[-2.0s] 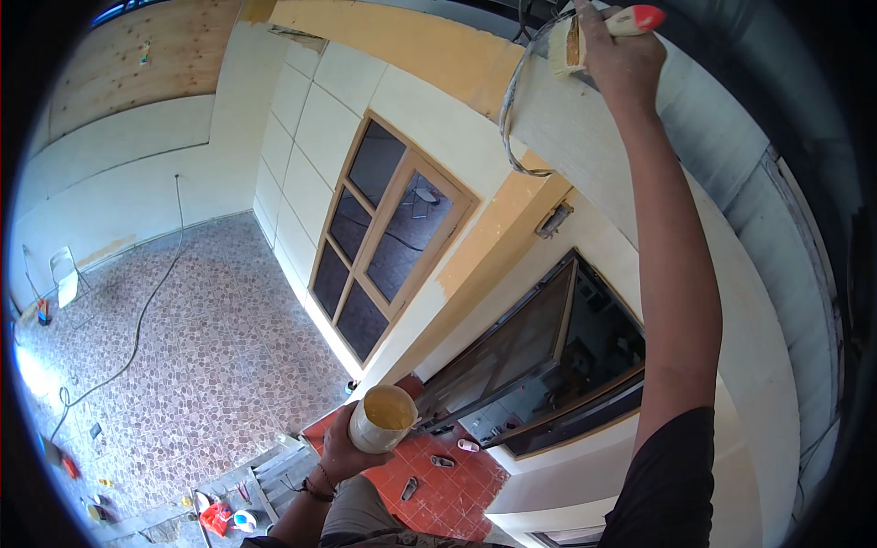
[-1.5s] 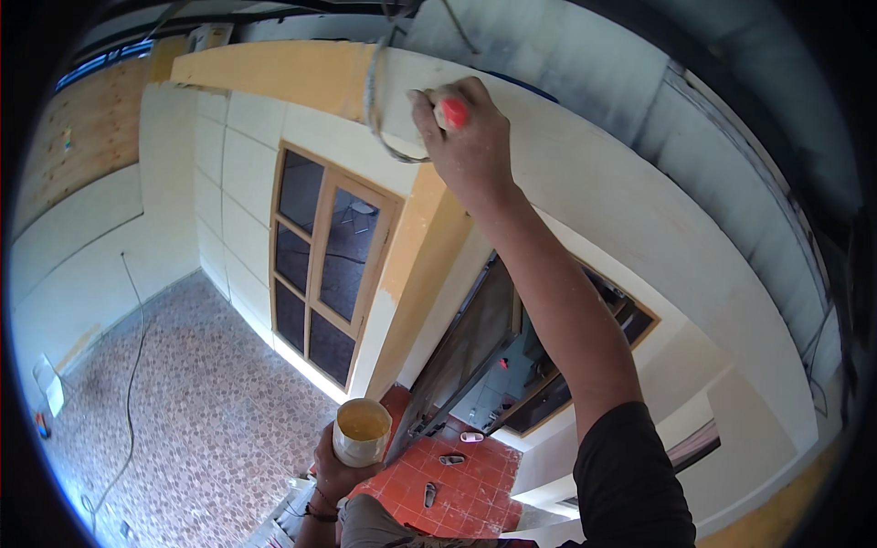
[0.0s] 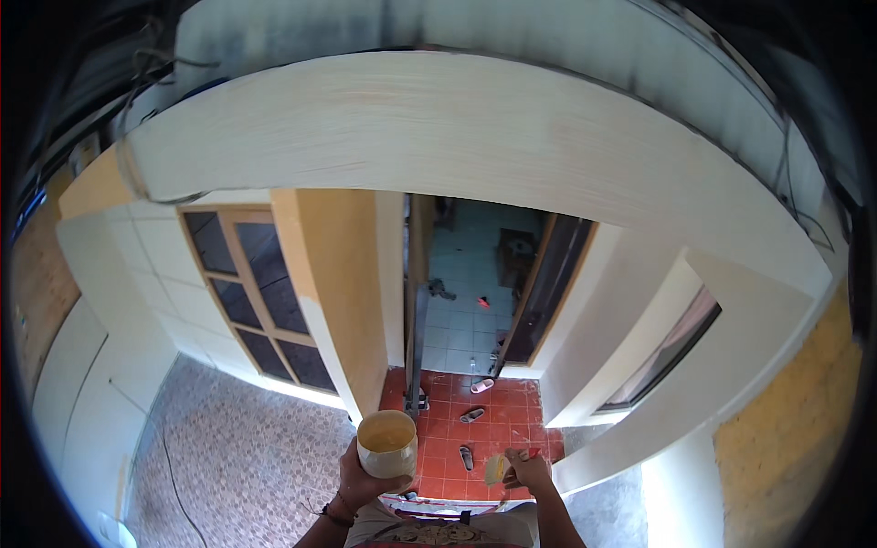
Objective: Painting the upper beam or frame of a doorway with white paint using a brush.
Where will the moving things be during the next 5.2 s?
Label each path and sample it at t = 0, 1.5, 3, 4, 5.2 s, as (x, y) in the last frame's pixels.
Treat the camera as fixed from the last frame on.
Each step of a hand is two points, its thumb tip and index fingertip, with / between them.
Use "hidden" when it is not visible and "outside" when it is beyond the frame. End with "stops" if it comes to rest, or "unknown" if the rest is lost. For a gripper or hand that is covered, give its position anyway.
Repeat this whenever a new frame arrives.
white plastic paint container: (388, 444) (401, 427) (61, 125) (128, 99) (142, 92)
paintbrush with red-tipped handle: (508, 463) hidden hidden hidden (442, 366)
left hand: (409, 480)/(383, 434) (415, 465)/(390, 404) (90, 121)/(71, 121) (148, 104)/(115, 107) (160, 98)/(126, 101)
right hand: (506, 450)/(505, 462) (445, 485)/(453, 479) (555, 424)/(546, 409) (539, 440)/(534, 426) (482, 385)/(473, 397)

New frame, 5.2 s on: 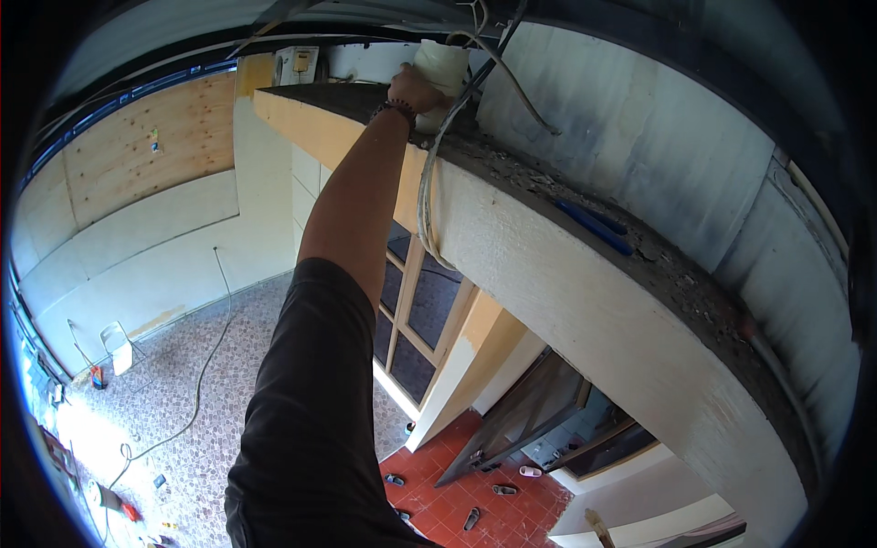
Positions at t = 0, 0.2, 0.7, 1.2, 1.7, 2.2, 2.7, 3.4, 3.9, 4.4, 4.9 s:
white plastic paint container: (437, 82) (432, 82) (390, 77) (399, 75) (422, 81) (415, 82) stops
paintbrush with red-tipped handle: (600, 529) (613, 530) (647, 528) (647, 524) (653, 528) (692, 507) (766, 428) outside (440, 17) (436, 25) (436, 41)
left hand: (456, 103)/(405, 72) (451, 103)/(403, 71) (409, 92)/(365, 65) (417, 92)/(369, 64) (443, 99)/(395, 67) (433, 102)/(384, 72) (427, 110)/(389, 80) (370, 115)/(365, 114) (373, 121)/(373, 123) stops
right hand: outside outside outside outside outside (711, 533)/(700, 513) (794, 491)/(790, 432) outside (428, 1)/(443, 7) (410, 12)/(433, 23) (408, 26)/(430, 35)

